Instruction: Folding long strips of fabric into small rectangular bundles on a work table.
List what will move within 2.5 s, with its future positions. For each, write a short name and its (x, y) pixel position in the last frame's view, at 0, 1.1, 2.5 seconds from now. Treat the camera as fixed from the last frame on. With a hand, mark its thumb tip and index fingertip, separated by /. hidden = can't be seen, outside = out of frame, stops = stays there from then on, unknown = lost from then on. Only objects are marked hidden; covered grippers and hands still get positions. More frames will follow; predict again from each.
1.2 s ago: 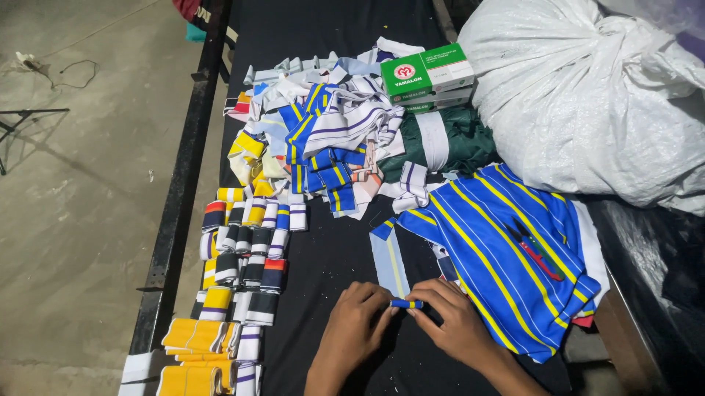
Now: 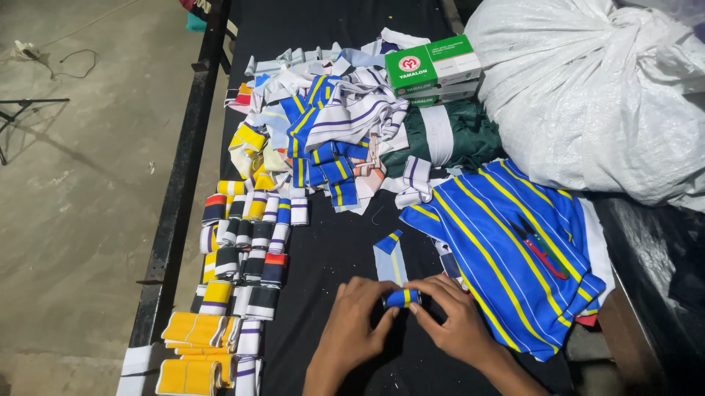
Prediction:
blue and yellow striped fabric strip: (397, 282) (393, 275) (387, 270)
left hand: (395, 310)/(397, 290) (377, 293)/(383, 274) (382, 298)/(387, 281)
right hand: (410, 305)/(404, 285) (421, 278)/(414, 272) (412, 307)/(401, 298)

